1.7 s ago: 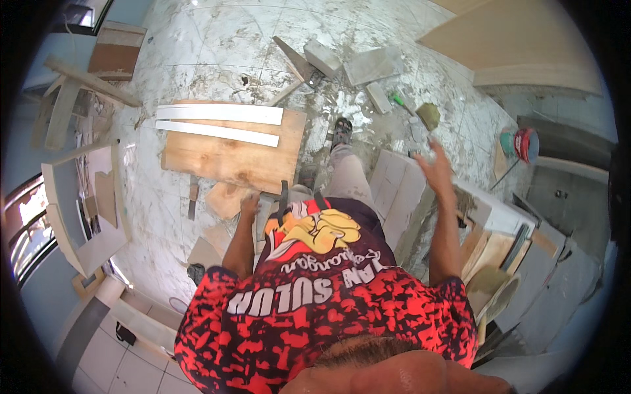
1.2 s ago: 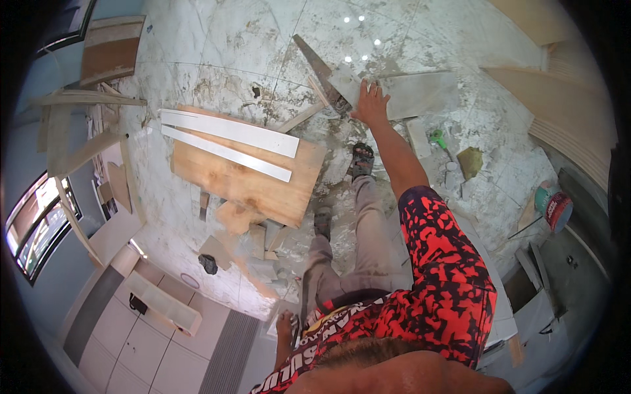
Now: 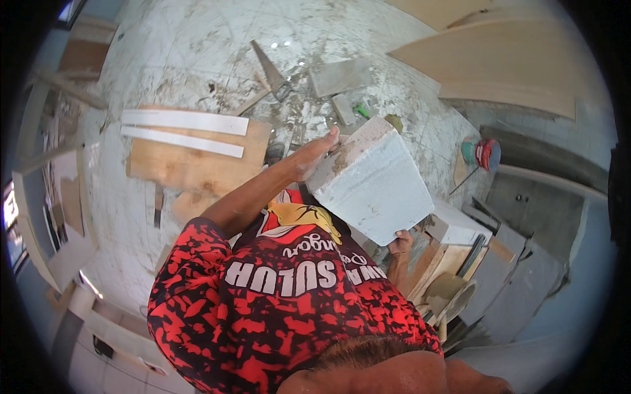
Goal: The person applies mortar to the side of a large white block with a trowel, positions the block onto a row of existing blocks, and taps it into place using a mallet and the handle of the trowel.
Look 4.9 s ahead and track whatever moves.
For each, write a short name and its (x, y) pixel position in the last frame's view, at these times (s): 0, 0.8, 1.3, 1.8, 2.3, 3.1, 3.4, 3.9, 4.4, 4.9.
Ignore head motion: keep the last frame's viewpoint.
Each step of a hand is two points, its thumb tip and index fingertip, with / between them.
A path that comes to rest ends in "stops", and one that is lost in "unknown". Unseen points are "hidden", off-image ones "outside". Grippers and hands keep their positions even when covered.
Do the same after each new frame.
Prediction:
large white block: (373, 181) (407, 238) (401, 197) (440, 166) (476, 161) (485, 177) (495, 182) (458, 169) (409, 159) (403, 204)
left hand: (331, 128)/(347, 143) (390, 140)/(396, 162) (380, 110)/(385, 133) (404, 76)/(401, 100) (429, 94)/(430, 106) (442, 130)/(434, 141) (450, 142)/(441, 145) (426, 148)/(414, 139) (398, 152)/(385, 153) (401, 197)/(387, 199)
right hand: (398, 234)/(396, 214) (374, 263)/(403, 266) (406, 241)/(440, 235) (439, 202)/(452, 207) (452, 173)/(474, 196) (465, 191)/(475, 206) (470, 208)/(475, 209) (439, 199)/(444, 204) (383, 207)/(373, 194) (378, 248)/(367, 235)

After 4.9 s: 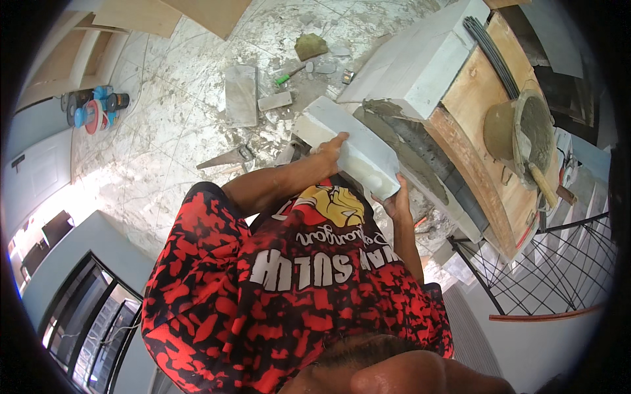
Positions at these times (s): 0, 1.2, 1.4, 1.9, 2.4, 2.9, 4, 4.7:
large white block: (349, 147) (401, 147) (403, 145) (411, 146) (397, 138) (394, 134) (445, 112) (382, 121)
rubber mallet with wooden handle: hidden hidden hidden hidden hidden (450, 250) (436, 238) (462, 271)
left hand: (349, 133)/(352, 139) (376, 142)/(359, 125) (376, 125)/(357, 102) (376, 117)/(364, 99) (367, 106)/(363, 95) (368, 102)/(362, 101) (368, 148)/(362, 137) (381, 135)/(377, 125)
right hand: (400, 174)/(386, 170) (444, 167)/(428, 165) (448, 167)/(430, 167) (448, 186)/(446, 179) (388, 224)/(386, 224) (287, 224)/(287, 223) (408, 231)/(410, 232) (411, 248)/(410, 247)

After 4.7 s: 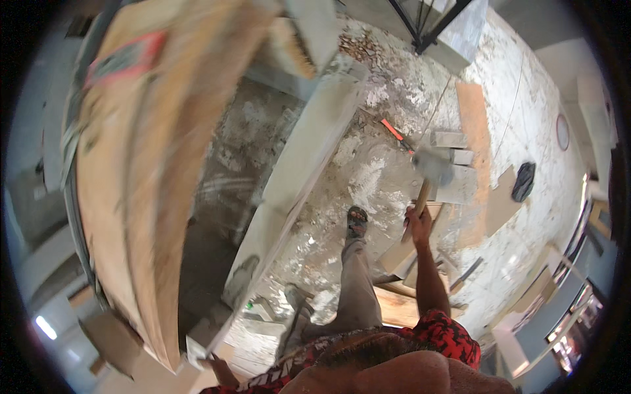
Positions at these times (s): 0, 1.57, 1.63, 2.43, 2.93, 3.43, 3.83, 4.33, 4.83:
rubber mallet with wooden handle: (429, 179) (227, 351) (232, 341) (231, 311) (235, 312) (241, 368) (233, 376) (230, 359) (228, 365)
left hand: (226, 319)/(223, 314) (202, 350)/(201, 333) (203, 350)/(201, 334) (202, 354)/(204, 338) (201, 355)/(202, 338) (203, 349)/(214, 333) (201, 346)/(208, 327) (203, 343)/(203, 324) (207, 352)/(209, 337)
right hand: (408, 207)/(412, 201) (232, 361)/(239, 357) (240, 345)/(247, 341) (231, 306)/(238, 304) (242, 307)/(250, 305) (274, 356)/(259, 346) (249, 359)/(245, 354) (242, 351)/(235, 344) (246, 360)/(240, 351)

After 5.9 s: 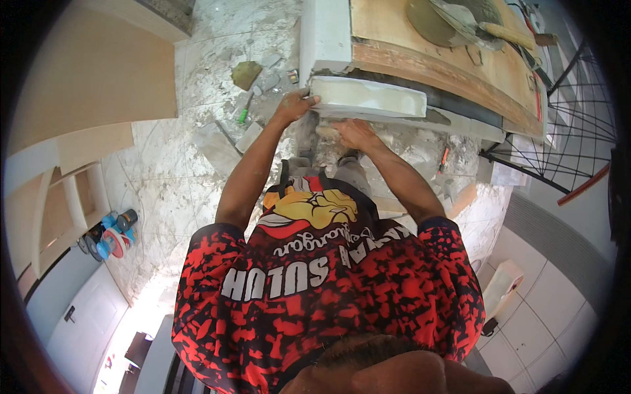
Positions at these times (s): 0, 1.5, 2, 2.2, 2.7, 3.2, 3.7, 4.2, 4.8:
large white block: (368, 98) (385, 94) (383, 95) (381, 95) (379, 96) (374, 99) (376, 96) (373, 95) (370, 90)
rubber mallet with wooden handle: (321, 131) (421, 121) (421, 118) (422, 120) (445, 143) (432, 132) (438, 161) (414, 145) (376, 129)
left hand: (318, 99)/(310, 92) (348, 97)/(345, 98) (347, 96)/(343, 98) (348, 97)/(343, 99) (347, 102)/(344, 107) (348, 107)/(346, 113) (355, 105)/(357, 114) (356, 103)/(356, 112) (298, 106)/(292, 107)
right hand: (342, 142)/(336, 133) (443, 142)/(438, 125) (440, 135)/(434, 122) (439, 140)/(434, 121) (452, 153)/(447, 159) (432, 135)/(427, 141) (437, 175)/(440, 165) (421, 157)/(424, 141) (397, 142)/(396, 125)

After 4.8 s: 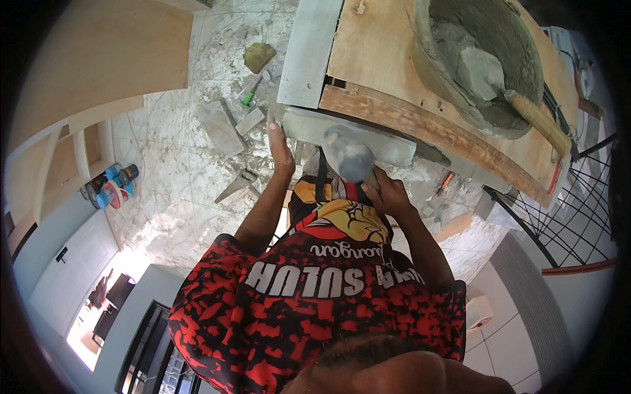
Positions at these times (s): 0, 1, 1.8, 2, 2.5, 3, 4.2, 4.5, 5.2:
rubber mallet with wooden handle: (355, 163) (528, 126) (524, 149) stops
trowel with wooden handle: (508, 95) (508, 95) (555, 87) (575, 111) (523, 72) (524, 123) (365, 142) stops
mortar bucket: (478, 64) (478, 64) (478, 64) (478, 64) (482, 45) (498, 71) (484, 65) stops
left hand: (276, 127)/(276, 120) (274, 102)/(279, 100) (279, 136)/(267, 128) (276, 125)/(268, 115) (458, 45)/(449, 16) (484, 92)/(466, 35) (287, 115)/(287, 103) (292, 118)/(291, 105) (295, 118)/(291, 104)
right hand: (366, 189)/(374, 167) (521, 154)/(533, 146) (574, 126)/(576, 106) (589, 162)/(596, 139) (541, 108)/(546, 94) (551, 156)/(543, 141) (381, 178)/(379, 160) (377, 176)/(375, 159) (377, 173)/(376, 159)

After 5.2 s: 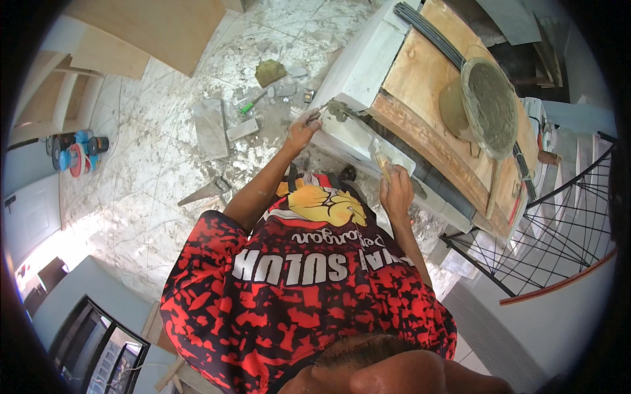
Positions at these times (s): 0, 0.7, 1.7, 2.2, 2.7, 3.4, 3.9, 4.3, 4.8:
trowel with wooden handle: (380, 156) (385, 154) (312, 76) (317, 95) (479, 79) (513, 135) (501, 125) stops
left hand: (321, 121)/(318, 110) (319, 122)/(315, 112) (250, 191)/(251, 189) (272, 231)/(273, 228) (266, 216)/(267, 214) (219, 198)/(221, 196) (258, 203)/(258, 199) (255, 202)/(255, 202) (234, 205)/(236, 203)
right hand: (386, 179)/(389, 166) (392, 184)/(397, 169) (336, 78)/(333, 75) (334, 86)/(337, 83) (541, 118)/(524, 86) (537, 135)/(542, 132) (309, 200)/(315, 194) (302, 204)/(304, 202) (280, 226)/(280, 229)

